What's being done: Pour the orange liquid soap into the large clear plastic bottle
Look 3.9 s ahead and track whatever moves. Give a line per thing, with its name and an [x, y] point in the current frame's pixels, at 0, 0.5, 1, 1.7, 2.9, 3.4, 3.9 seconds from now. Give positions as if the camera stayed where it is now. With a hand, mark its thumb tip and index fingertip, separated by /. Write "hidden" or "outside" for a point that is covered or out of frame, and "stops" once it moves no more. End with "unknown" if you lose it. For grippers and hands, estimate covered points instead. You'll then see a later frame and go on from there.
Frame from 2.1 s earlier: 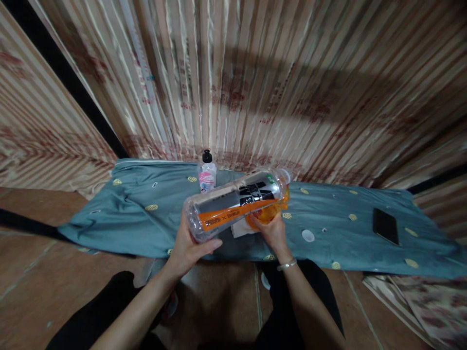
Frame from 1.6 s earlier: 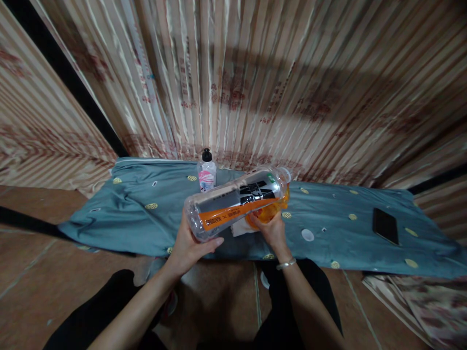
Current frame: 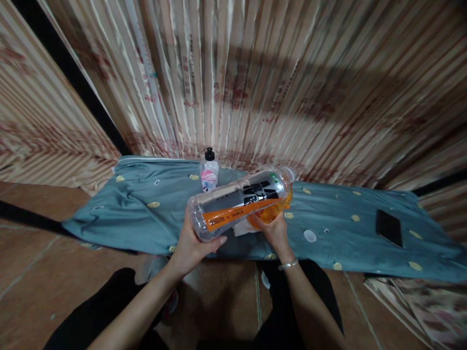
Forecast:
left hand: [229, 237]/[209, 210] [236, 243]/[212, 215] [229, 237]/[209, 208] stops

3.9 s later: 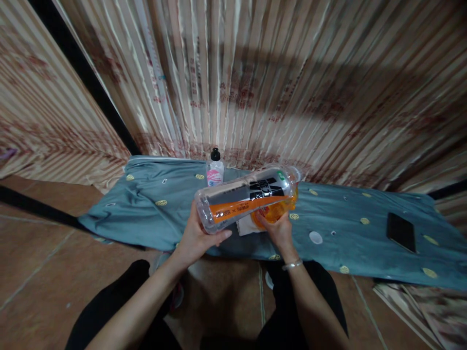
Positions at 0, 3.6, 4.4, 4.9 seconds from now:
large clear bottle with orange and black label: [245, 198] [239, 190] stops
left hand: [238, 238]/[217, 202] [219, 216]/[212, 192] [220, 218]/[213, 195] [220, 218]/[212, 197]

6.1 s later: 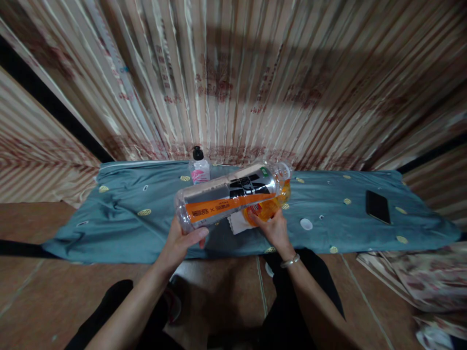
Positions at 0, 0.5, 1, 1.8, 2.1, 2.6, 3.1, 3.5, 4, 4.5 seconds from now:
left hand: [211, 228]/[211, 210] [208, 227]/[208, 214] [208, 226]/[207, 212] [210, 226]/[202, 202] [211, 227]/[200, 206] [212, 227]/[201, 209] [212, 226]/[201, 201] [214, 226]/[204, 203] [214, 227]/[203, 203] [213, 226]/[200, 200]

